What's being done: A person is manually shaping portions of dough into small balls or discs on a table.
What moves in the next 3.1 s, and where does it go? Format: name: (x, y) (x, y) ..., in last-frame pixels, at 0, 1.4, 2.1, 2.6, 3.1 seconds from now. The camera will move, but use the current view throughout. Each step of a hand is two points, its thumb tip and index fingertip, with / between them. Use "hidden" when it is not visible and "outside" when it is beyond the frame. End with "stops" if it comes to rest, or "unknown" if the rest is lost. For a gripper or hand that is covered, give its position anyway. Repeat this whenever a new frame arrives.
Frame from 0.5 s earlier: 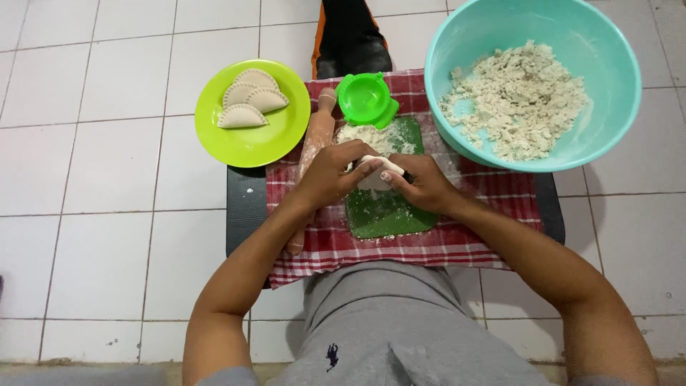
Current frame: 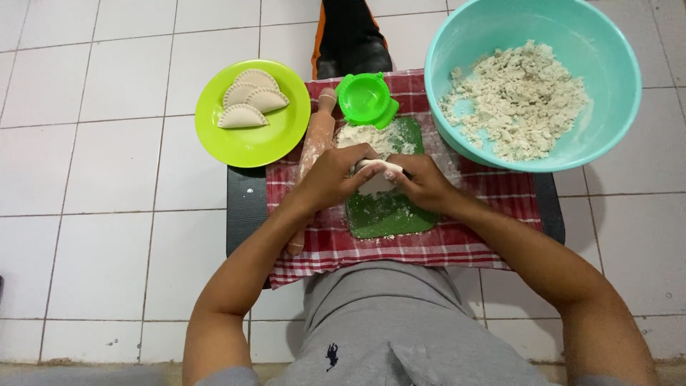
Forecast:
left hand: (380, 164)/(378, 163) (380, 172)/(367, 173) (380, 177)/(374, 175) (379, 176)/(380, 175) (382, 179)/(368, 177)
right hand: (385, 165)/(390, 178) (379, 181)/(391, 183) (383, 174)/(393, 189) (382, 176)/(388, 182) (380, 185)/(396, 185)

